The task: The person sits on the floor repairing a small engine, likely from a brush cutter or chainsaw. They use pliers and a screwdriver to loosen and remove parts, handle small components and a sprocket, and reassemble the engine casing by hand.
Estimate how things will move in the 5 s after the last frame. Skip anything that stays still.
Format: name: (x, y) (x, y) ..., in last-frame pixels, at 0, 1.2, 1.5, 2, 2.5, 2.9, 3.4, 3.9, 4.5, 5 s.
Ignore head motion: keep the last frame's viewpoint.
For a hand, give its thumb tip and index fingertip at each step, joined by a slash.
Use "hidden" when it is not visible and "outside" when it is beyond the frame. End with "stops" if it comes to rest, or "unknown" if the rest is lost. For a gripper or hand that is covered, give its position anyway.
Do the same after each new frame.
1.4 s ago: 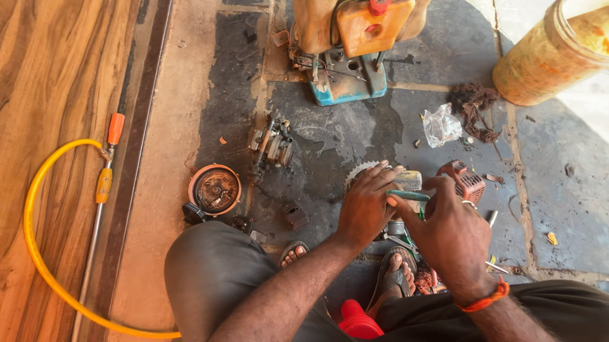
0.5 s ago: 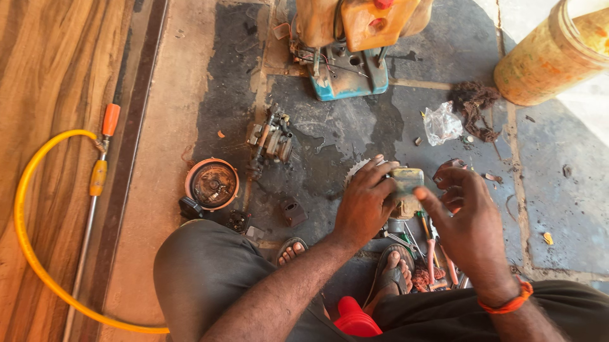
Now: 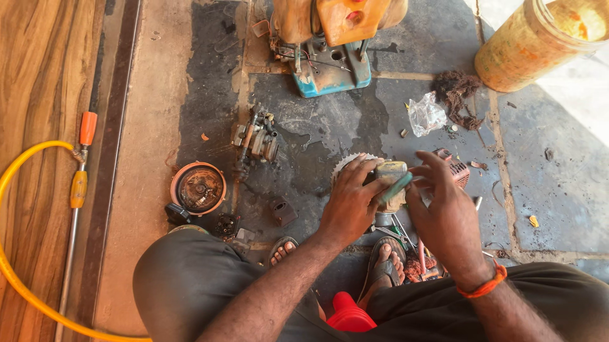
green T-handle wrench: (395, 188) (401, 186) (393, 194) (398, 187) (393, 185) (394, 187) (391, 181) (388, 180) (348, 140) (344, 162)
left hand: (383, 196)/(390, 181) (389, 193)/(381, 176) (385, 197)/(392, 179) (391, 192)/(387, 170) (390, 196)/(385, 183) (383, 198)/(389, 178) (388, 194)/(390, 169) (393, 189)/(389, 172) (362, 152)/(372, 156) (342, 160)/(359, 168)
right hand: (411, 186)/(422, 157) (395, 192)/(423, 171) (408, 191)/(397, 173) (393, 197)/(411, 176) (403, 184)/(428, 155) (389, 197)/(393, 169) (398, 193)/(424, 153) (406, 185)/(419, 158) (393, 198)/(377, 199) (391, 202)/(388, 191)

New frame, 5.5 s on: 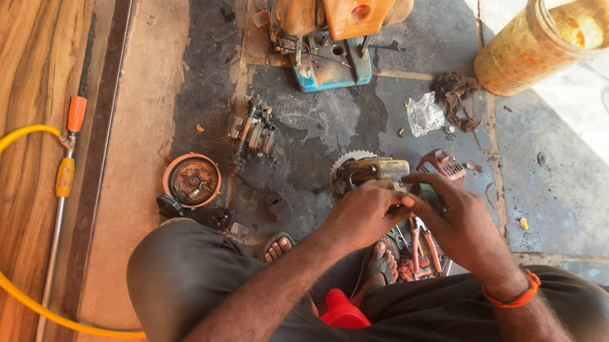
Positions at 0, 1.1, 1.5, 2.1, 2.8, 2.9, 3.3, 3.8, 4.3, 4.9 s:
green T-handle wrench: (422, 194) (398, 195) hidden hidden (389, 209) (392, 195) (395, 205) (393, 200) (396, 210) (395, 207)
left hand: (415, 217)/(409, 206) (388, 220)/(368, 155) (380, 190)/(367, 154) (385, 194)/(370, 157) (383, 221)/(367, 156) (375, 211)/(357, 164) (376, 212)/(380, 194) (383, 212)/(381, 203) (386, 216)/(390, 193) (387, 215)/(382, 204)
right hand: (411, 201)/(412, 181) (389, 200)/(402, 194) (382, 192)/(403, 198) (393, 202)/(396, 200) (400, 228)/(395, 203) (396, 229)/(393, 207) (402, 212)/(391, 206) (433, 189)/(432, 176) (407, 213)/(391, 199) (389, 218)/(414, 195)

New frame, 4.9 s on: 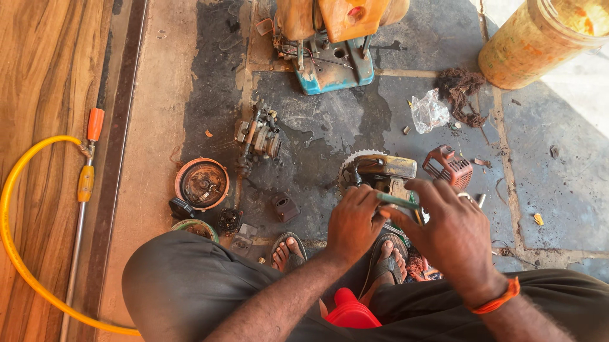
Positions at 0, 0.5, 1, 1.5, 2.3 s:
right hand: (390, 212)/(414, 189) (403, 214)/(395, 194) (402, 207)/(423, 186) (422, 195)/(410, 175) (411, 203)/(403, 203)

